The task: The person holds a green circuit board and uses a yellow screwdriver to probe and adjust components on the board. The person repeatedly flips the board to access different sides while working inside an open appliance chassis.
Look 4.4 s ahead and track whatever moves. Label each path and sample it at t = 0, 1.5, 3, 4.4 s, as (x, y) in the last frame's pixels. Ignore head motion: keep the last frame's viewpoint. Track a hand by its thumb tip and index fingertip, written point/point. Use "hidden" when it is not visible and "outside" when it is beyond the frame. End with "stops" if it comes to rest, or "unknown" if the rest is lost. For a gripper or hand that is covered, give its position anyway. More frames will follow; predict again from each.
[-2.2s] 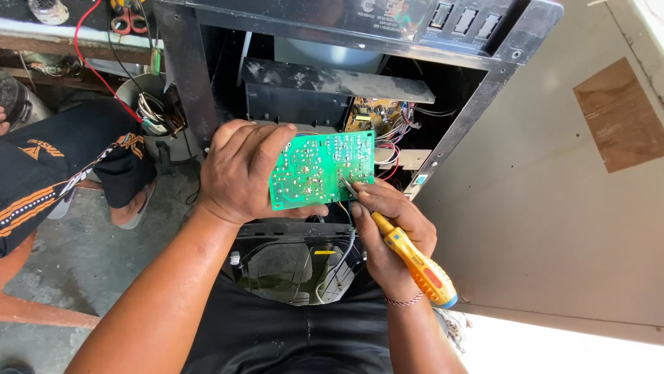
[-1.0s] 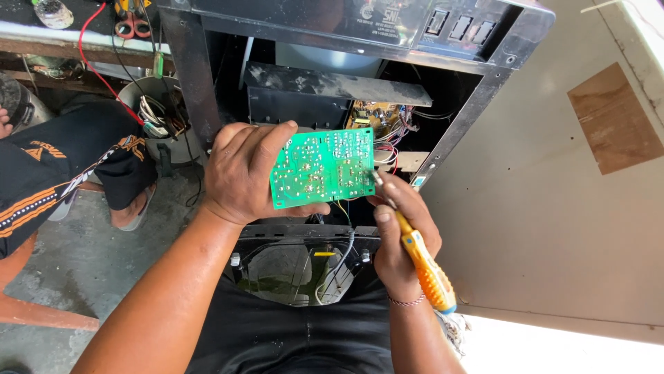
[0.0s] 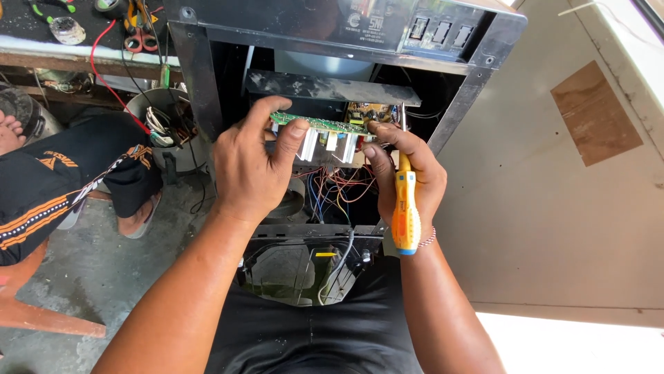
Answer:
green circuit board: (324, 129) (325, 129) (319, 158) (316, 166)
yellow screwdriver: (405, 189) (373, 183) (381, 235) (390, 240)
left hand: (301, 121)/(291, 104) (298, 113)/(293, 108) (294, 206)/(295, 119) (310, 208)/(296, 128)
right hand: (367, 147)/(379, 133) (334, 150)/(375, 133) (358, 192)/(366, 186) (342, 203)/(345, 194)

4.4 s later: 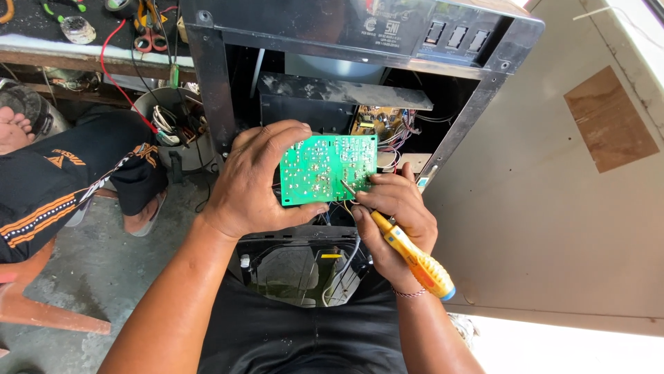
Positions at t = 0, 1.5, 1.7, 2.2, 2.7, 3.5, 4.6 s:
yellow screwdriver: (403, 245) (398, 242) (404, 247) (402, 250) (405, 250) (418, 246) (428, 239)
right hand: (354, 207)/(357, 198) (347, 211)/(354, 207) (360, 205)/(368, 201) (363, 207)/(372, 201) (365, 207)/(374, 201) (383, 203)/(392, 201) (395, 198)/(402, 194)

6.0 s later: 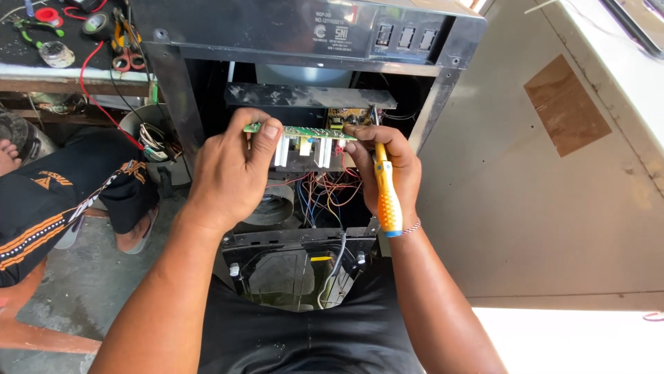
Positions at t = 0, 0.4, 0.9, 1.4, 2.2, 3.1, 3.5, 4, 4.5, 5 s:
green circuit board: (301, 136) (302, 137) (303, 136) (304, 136) (304, 137) (302, 138) (303, 140) (304, 158) (300, 150) (302, 137)
yellow screwdriver: (384, 179) (383, 177) (382, 177) (383, 179) (377, 181) (377, 181) (378, 184) (375, 200) (375, 193) (384, 193)
left hand: (274, 122)/(272, 124) (268, 110)/(269, 125) (265, 109)/(266, 125) (262, 109)/(268, 124) (264, 110)/(269, 122) (265, 112)/(267, 122) (268, 122)/(273, 119) (291, 199)/(270, 113) (282, 166)/(267, 117) (284, 130)/(265, 115)
right hand: (349, 144)/(358, 134) (351, 143)/(363, 136) (353, 145)/(366, 139) (358, 147)/(368, 143) (344, 155)/(364, 144) (341, 157)/(361, 145) (340, 160)/(360, 148) (348, 169)/(360, 165) (340, 172)/(357, 160) (342, 170)/(364, 146)

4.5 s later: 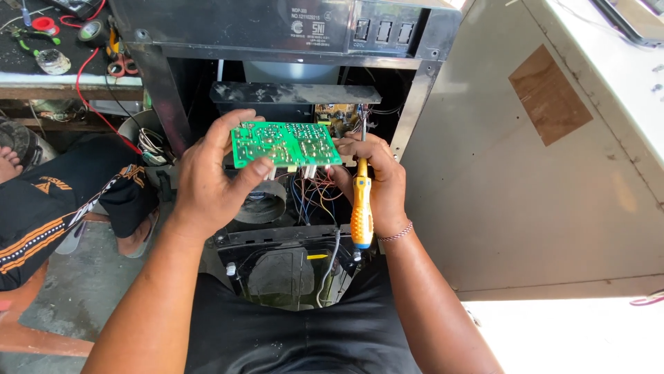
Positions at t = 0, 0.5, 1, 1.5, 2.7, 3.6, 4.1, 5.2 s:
green circuit board: (285, 145) (287, 133) (290, 120) (289, 126) (290, 189) (284, 187) (280, 184) (275, 183)
yellow screwdriver: (362, 187) (370, 186) (375, 177) (374, 181) (365, 243) (337, 305) (343, 296) (343, 297)
left hand: (266, 160)/(252, 114) (268, 126)/(250, 113) (301, 124)/(260, 99) (299, 140)/(256, 110) (289, 225)/(233, 184) (253, 224)/(257, 199) (245, 218)/(252, 196) (236, 217)/(246, 197)
right hand: (327, 167)/(343, 155) (328, 165)/(348, 140) (334, 150)/(352, 132) (333, 153)/(350, 135) (339, 203)/(344, 195) (311, 295)/(311, 297) (317, 286)/(315, 289) (317, 286)/(316, 288)

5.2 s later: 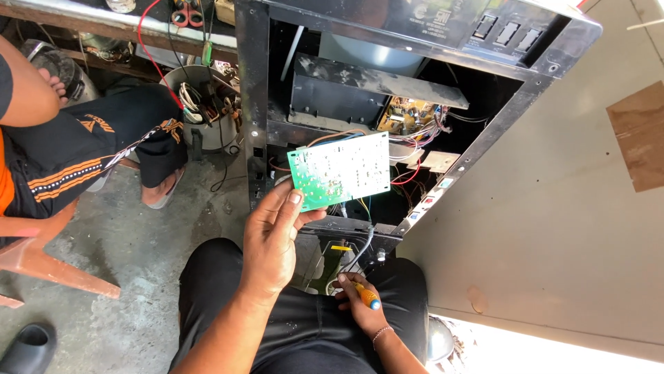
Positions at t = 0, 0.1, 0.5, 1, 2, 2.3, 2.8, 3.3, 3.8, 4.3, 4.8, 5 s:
green circuit board: (340, 171) (340, 171) (338, 168) (337, 164) (337, 156) (337, 157) (340, 156) (355, 140) (358, 124) (379, 120) (409, 94) (419, 104)
yellow screwdriver: (364, 294) (364, 295) (365, 295) (364, 294) (365, 294) (364, 294) (365, 294) (364, 294) (369, 297) (458, 269) (460, 178) (461, 175)
left hand: (295, 198)/(306, 179) (293, 198)/(306, 180) (288, 193)/(298, 173) (286, 184)/(294, 167) (284, 170)/(284, 149) (287, 169)/(278, 140) (318, 196)/(305, 146) (334, 170)/(324, 131) (329, 123)/(316, 112) (398, 121)/(363, 103) (458, 106)/(396, 82) (440, 100)/(417, 77)
right hand: (341, 278)/(337, 279) (341, 278)/(337, 279) (341, 277)/(337, 280) (341, 277)/(338, 280) (341, 278)/(338, 279) (342, 278)/(338, 280) (341, 278)/(338, 280) (341, 278)/(337, 283) (345, 277)/(340, 276) (422, 218)/(427, 209) (413, 147)/(449, 123) (416, 141)/(451, 117)

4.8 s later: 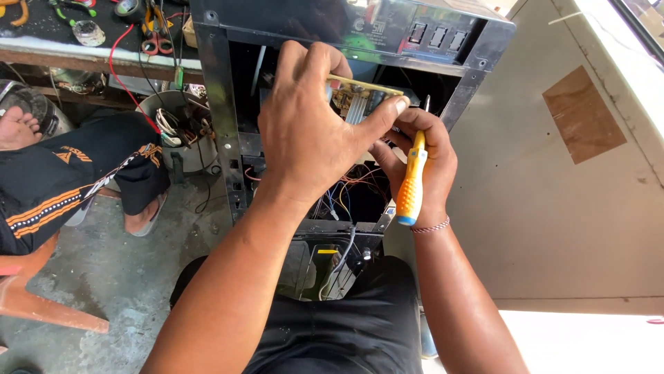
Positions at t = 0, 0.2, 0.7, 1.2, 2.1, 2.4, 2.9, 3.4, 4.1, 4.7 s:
green circuit board: (358, 96) (368, 103) (347, 115) (330, 99) (317, 104) (316, 108) (323, 116) (318, 106) stops
yellow screwdriver: (415, 166) (416, 164) (407, 171) (398, 152) (393, 172) (391, 167) (409, 159) (406, 155) (405, 181) (403, 175)
left hand: (398, 102)/(342, 86) (380, 97)/(358, 79) (337, 148)/(333, 96) (326, 115)/(313, 91) (306, 118)/(276, 86) (305, 124)/(274, 95) (310, 129)/(283, 90) (321, 131)/(286, 101) (322, 117)/(282, 92) (318, 112)/(274, 96)
right hand: (371, 143)/(399, 118) (373, 137)/(401, 113) (369, 141)/(391, 117) (351, 125)/(374, 93) (360, 139)/(375, 130) (357, 135)/(378, 135) (372, 119)/(386, 124) (362, 115)/(375, 118) (385, 141)/(394, 149) (394, 135)/(401, 143)

